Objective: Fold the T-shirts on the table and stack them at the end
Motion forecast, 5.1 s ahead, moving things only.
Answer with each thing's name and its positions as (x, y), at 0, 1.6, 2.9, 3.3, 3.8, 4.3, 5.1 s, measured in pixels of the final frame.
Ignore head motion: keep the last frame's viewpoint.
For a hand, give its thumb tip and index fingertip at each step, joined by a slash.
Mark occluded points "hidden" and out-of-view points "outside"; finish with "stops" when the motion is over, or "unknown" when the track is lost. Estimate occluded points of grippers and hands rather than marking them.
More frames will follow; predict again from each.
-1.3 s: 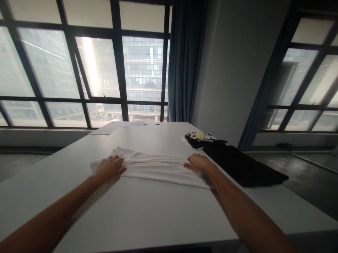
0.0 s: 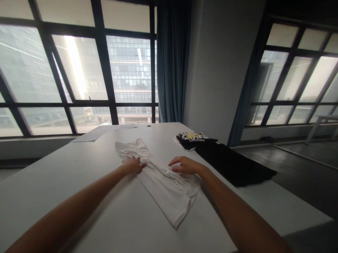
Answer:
white T-shirt: (157, 176) (125, 171) (138, 171) (136, 172) (138, 176) (138, 183) (136, 185)

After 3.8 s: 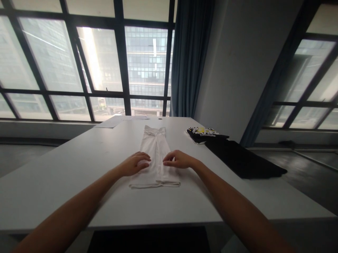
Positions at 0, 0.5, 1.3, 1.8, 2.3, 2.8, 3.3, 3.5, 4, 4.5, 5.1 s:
white T-shirt: (156, 156) (155, 163) (155, 163) (156, 157) (156, 156) (156, 157) (155, 151) (157, 160) (158, 160) (157, 159) (159, 178)
left hand: (149, 165)/(150, 162) (148, 164)/(148, 163) (138, 174)/(138, 174) (141, 157)/(139, 151) (139, 158)/(141, 152) (135, 172)/(141, 167) (138, 162)/(142, 163) (142, 156)/(143, 156) (153, 162)/(153, 153) (149, 166)/(149, 156) (144, 162)/(141, 162)
right hand: (164, 166)/(163, 164) (166, 166)/(163, 161) (173, 173)/(171, 172) (169, 158)/(168, 153) (173, 164)/(169, 158) (178, 167)/(167, 157) (174, 155)/(170, 158) (172, 151)/(171, 155) (162, 157)/(162, 148) (164, 160)/(163, 153) (170, 160)/(170, 157)

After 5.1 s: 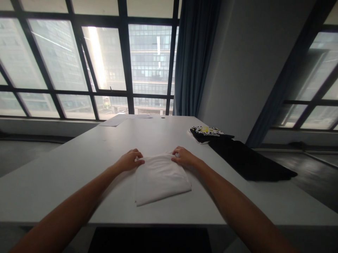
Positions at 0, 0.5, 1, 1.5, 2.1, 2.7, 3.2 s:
white T-shirt: (161, 177) (161, 168) (159, 173) (163, 163) (159, 163) (158, 161) (161, 161)
left hand: (145, 161)/(143, 161) (143, 150)/(141, 148) (152, 167)/(152, 157) (155, 175)/(161, 164) (148, 164)/(153, 156) (152, 165)/(155, 163) (154, 168)/(159, 158)
right hand: (173, 159)/(172, 156) (173, 147)/(172, 142) (160, 163)/(161, 155) (166, 155)/(172, 149) (164, 156)/(168, 149) (169, 158)/(174, 155) (170, 157)/(174, 156)

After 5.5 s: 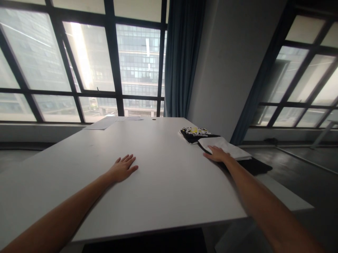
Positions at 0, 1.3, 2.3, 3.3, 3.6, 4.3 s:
white T-shirt: (224, 148) (223, 143) (224, 142) (176, 148) (176, 146) (212, 148)
plain black T-shirt: (252, 166) (252, 166) (226, 154) (191, 155) (215, 155) (215, 155)
black T-shirt with yellow and white print: (197, 132) (193, 124) (197, 132) stops
left hand: (137, 165)/(135, 156) (134, 160)/(136, 155) (134, 161)/(136, 156) (174, 157)/(170, 148) (175, 158)/(172, 150) (158, 155)/(154, 147)
right hand: (202, 150)/(207, 144) (190, 132)/(194, 128) (216, 140)/(214, 139) (186, 148)/(191, 146) (187, 151)/(188, 146) (185, 145)/(185, 139)

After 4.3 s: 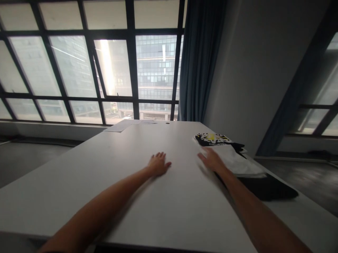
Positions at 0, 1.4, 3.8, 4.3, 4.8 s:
white T-shirt: (235, 162) (157, 171) (100, 161) stops
plain black T-shirt: (261, 186) (261, 186) (251, 177) (153, 166) (167, 149)
right hand: (201, 154)/(202, 148) (160, 170)/(158, 163) (207, 153)/(208, 154) (172, 170)/(168, 160) (207, 141)/(204, 139)

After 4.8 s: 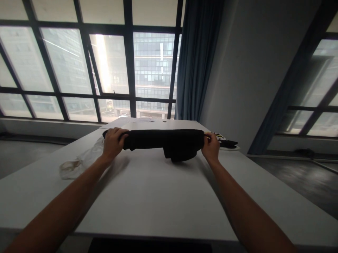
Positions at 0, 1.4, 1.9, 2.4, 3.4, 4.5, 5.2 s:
plain black T-shirt: (165, 141) (168, 159) (125, 155) (84, 151) stops
black T-shirt with yellow and white print: (223, 140) (223, 140) (223, 140) (223, 140) (208, 133) (167, 155) (169, 154)
left hand: (128, 135)/(130, 133) (153, 169)/(162, 155) unknown
right hand: (202, 137)/(200, 136) (192, 156)/(187, 147) (183, 162)/(183, 156) (185, 163)/(184, 158) (196, 135)/(199, 132) (187, 160)/(184, 153) (187, 161)/(185, 153)

